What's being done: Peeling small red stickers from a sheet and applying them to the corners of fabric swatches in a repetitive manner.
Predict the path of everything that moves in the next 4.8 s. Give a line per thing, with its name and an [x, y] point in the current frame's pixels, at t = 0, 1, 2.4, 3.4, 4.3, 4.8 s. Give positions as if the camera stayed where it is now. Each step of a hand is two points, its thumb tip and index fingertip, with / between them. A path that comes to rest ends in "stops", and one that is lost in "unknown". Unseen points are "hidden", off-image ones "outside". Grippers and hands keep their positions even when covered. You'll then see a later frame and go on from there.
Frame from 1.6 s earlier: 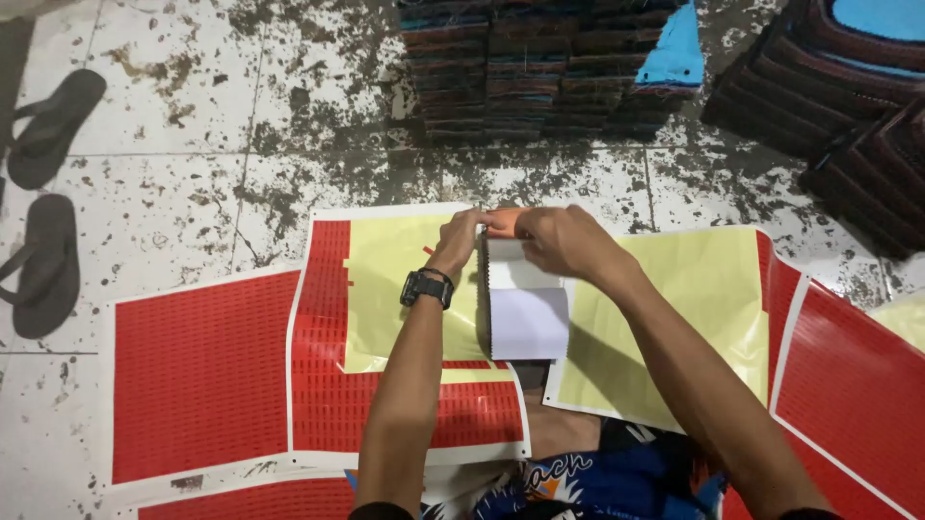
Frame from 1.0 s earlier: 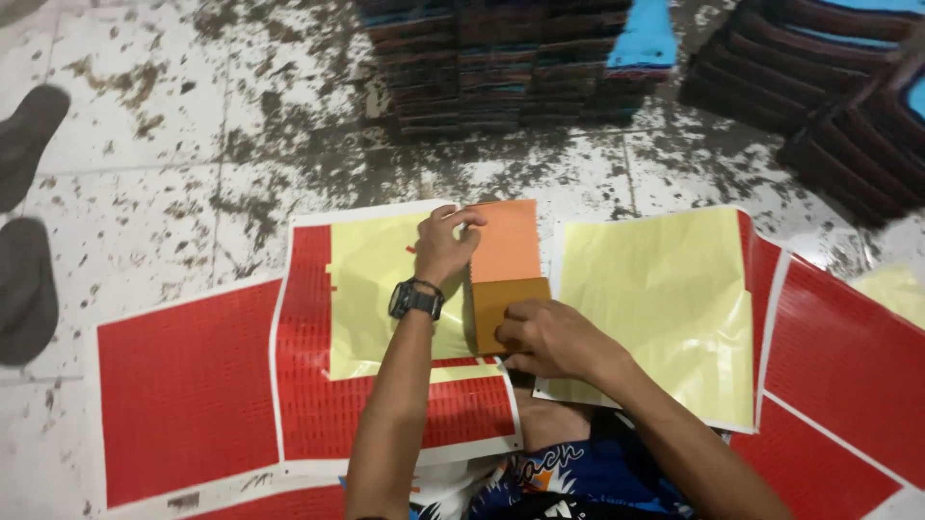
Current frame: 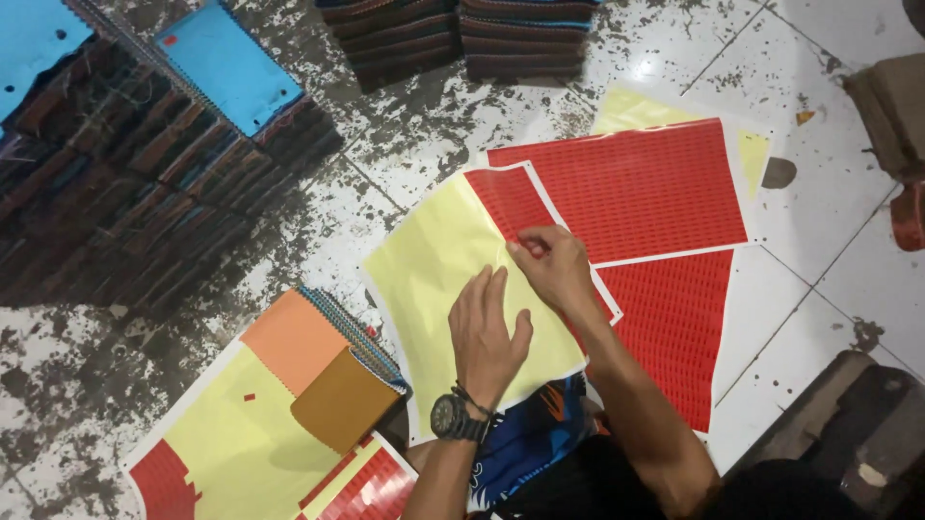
left hand: [525, 312]/[504, 269] [511, 247]/[508, 244] [518, 264]/[470, 215] [513, 260]/[467, 205] [512, 267]/[462, 206] [447, 240]/[406, 220]
right hand: [510, 252]/[519, 236] [529, 265]/[526, 227] [506, 235]/[515, 228] [502, 230]/[507, 222] [498, 233]/[502, 221] [491, 241]/[494, 236]

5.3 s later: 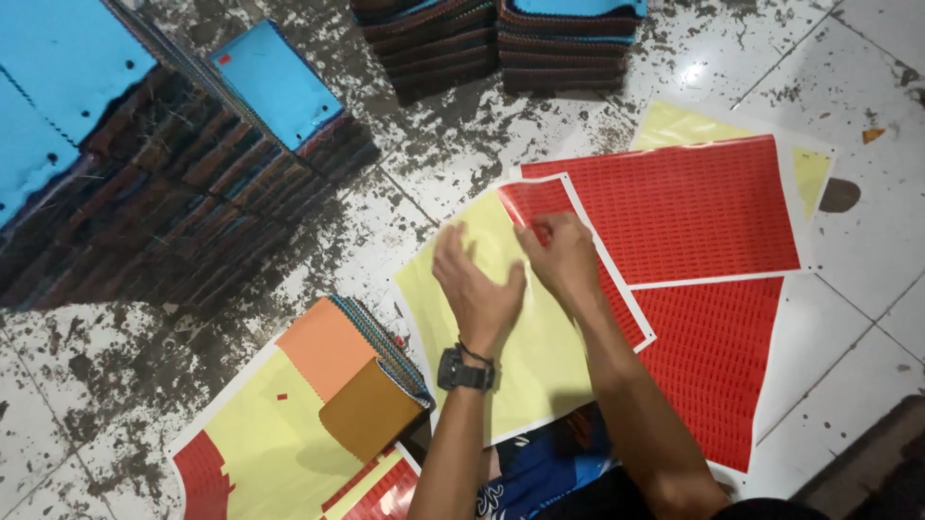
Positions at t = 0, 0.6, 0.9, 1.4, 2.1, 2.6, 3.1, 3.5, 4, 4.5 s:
fabric swatch book: [354, 374] [354, 374] [354, 374] [354, 374] [354, 374] [354, 374] [349, 371] [346, 372] [328, 384] [347, 371]
small red sticker: hidden hidden [436, 315] [313, 382] hidden hidden hidden hidden hidden hidden
left hand: [518, 267]/[462, 224] [531, 278]/[484, 229] [391, 269]/[388, 246] [258, 338]/[295, 320] [275, 372]/[227, 358] [299, 355]/[296, 344] [296, 363]/[290, 348] [294, 360]/[279, 338] [273, 371]/[243, 340] [280, 358]/[255, 347]
right hand: [519, 232]/[533, 225] [524, 234]/[530, 230] [473, 306]/[476, 298] [345, 307]/[340, 297] [288, 329]/[292, 326] [287, 336]/[295, 335] [309, 339]/[315, 328] [305, 320]/[297, 316] [296, 354]/[285, 345] [297, 327]/[299, 328]

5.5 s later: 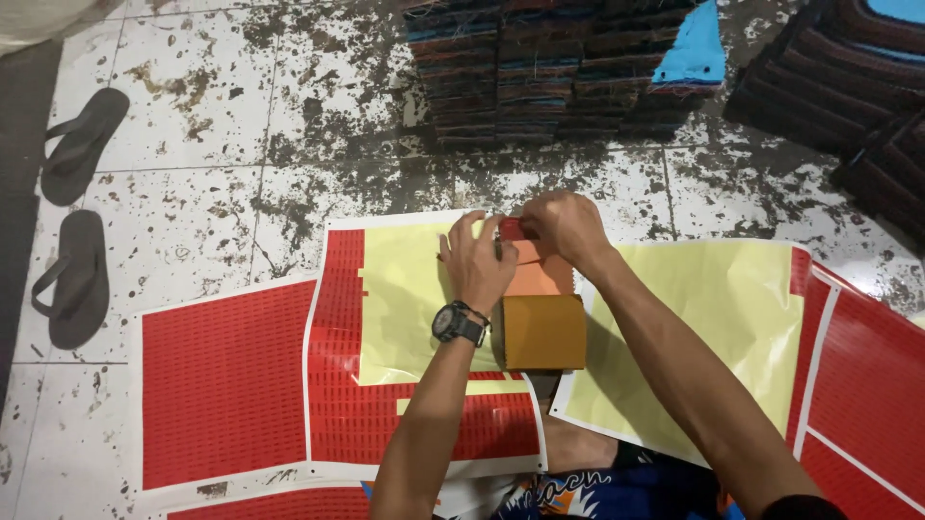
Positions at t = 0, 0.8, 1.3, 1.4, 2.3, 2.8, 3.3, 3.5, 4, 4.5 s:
left hand: [505, 247]/[500, 219] [492, 232]/[484, 192] [503, 245]/[498, 242] [502, 244]/[498, 242] [501, 247]/[507, 229] [482, 230]/[479, 195] [498, 234]/[495, 223] [503, 244]/[500, 242] [504, 248]/[508, 230] [485, 217]/[485, 214]
right hand: [527, 228]/[530, 223] [515, 232]/[515, 225] [516, 223]/[520, 228] [516, 227]/[520, 231] [527, 228]/[526, 215] [522, 255]/[520, 240] [520, 226]/[519, 226] [514, 227]/[513, 231] [521, 233]/[523, 220] [523, 226]/[537, 230]

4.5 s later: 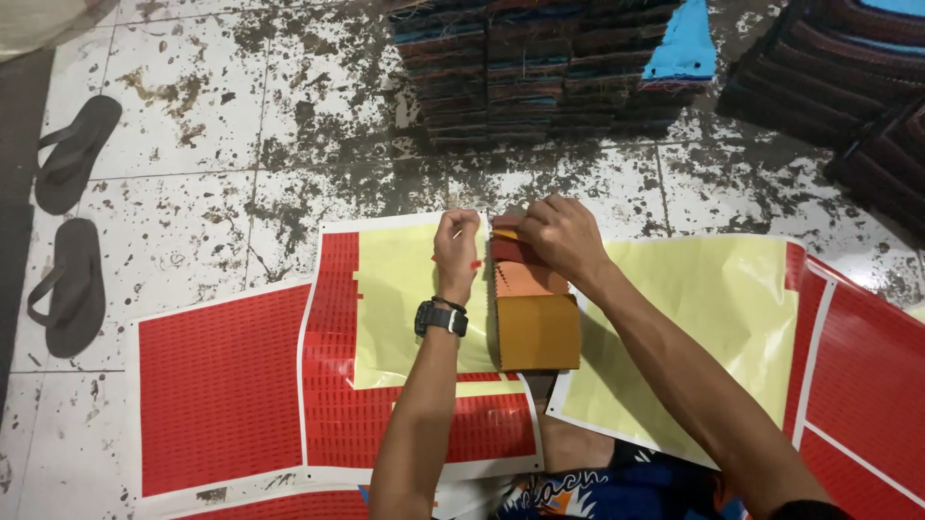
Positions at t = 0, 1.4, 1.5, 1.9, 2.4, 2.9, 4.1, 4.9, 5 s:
left hand: [477, 219]/[477, 215] [478, 239]/[491, 230] [487, 241]/[499, 228] [486, 248]/[501, 233] [466, 203]/[478, 183] [473, 209]/[474, 203] [502, 247]/[501, 233] [505, 244]/[506, 234] [502, 237]/[507, 228]
right hand: [515, 226]/[529, 230] [503, 226]/[504, 229] [504, 227]/[507, 229] [518, 236]/[520, 224] [499, 269]/[497, 254] [511, 242]/[507, 238] [530, 230]/[530, 220] [552, 292]/[517, 235] [539, 274]/[503, 227]

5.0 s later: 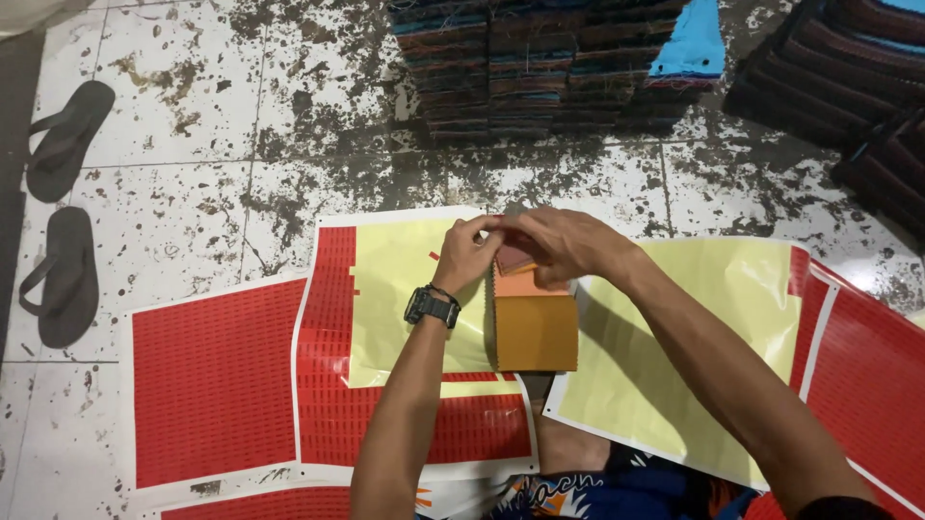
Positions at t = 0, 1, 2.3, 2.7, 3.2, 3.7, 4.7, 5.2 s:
mostly peeled yellow sheet with red stickers: [684, 351] [684, 351] [725, 373] [736, 374] stops
left hand: [502, 237]/[508, 228] [506, 263]/[518, 253] [776, 402]/[787, 340] [776, 347]/[789, 316] [795, 329]/[790, 307] [807, 332]/[802, 324] [791, 326]/[785, 270] [800, 309]/[760, 226]
right hand: [540, 275]/[504, 227] [543, 367]/[533, 354] [765, 314]/[780, 311] [787, 320]/[804, 321] [809, 325]/[818, 320] [816, 329]/[808, 320] [836, 324]/[825, 328] [816, 331]/[815, 308]

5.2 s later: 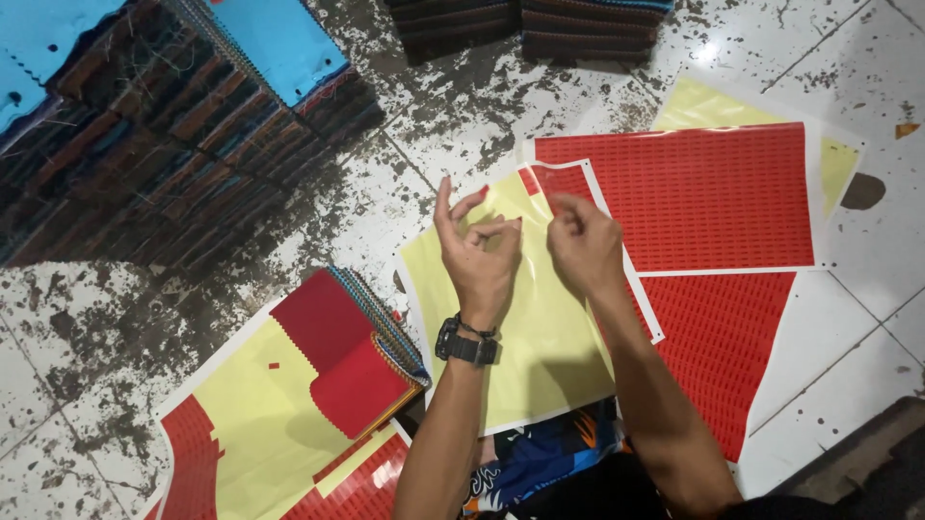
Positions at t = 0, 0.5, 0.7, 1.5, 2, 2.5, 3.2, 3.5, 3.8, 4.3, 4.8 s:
small red sticker: [484, 189] [474, 185] [470, 183] [454, 176] [455, 179] [456, 182] [440, 191] [449, 184] [455, 189] [430, 203] hidden
small red sticker: hidden hidden hidden [431, 180] [427, 185] [433, 180] [422, 185] [425, 181] [432, 186] [412, 196] [390, 201]
small red sticker: hidden hidden hidden hidden [524, 175] [474, 252] [472, 258] [444, 252] [449, 253] hidden hidden
small red sticker: hidden hidden hidden hidden hidden hidden [522, 170] [490, 226] [458, 270] [461, 257] hidden
left hand: [515, 225]/[440, 181] [534, 247]/[484, 185] [536, 247]/[490, 186] [509, 221]/[453, 177] [492, 221]/[441, 182] [428, 200]/[426, 187] [452, 202]/[422, 192] [411, 200]/[417, 188] [411, 207]/[425, 192] [407, 211]/[410, 200] [400, 222]/[393, 207]
right hand: [555, 223]/[550, 200] [530, 202]/[538, 193] [534, 203]/[541, 196] [517, 185]/[532, 175] [523, 194]/[529, 186] [486, 231]/[500, 206] [519, 184]/[524, 181] [496, 234]/[502, 227] [465, 269]/[469, 268] stops

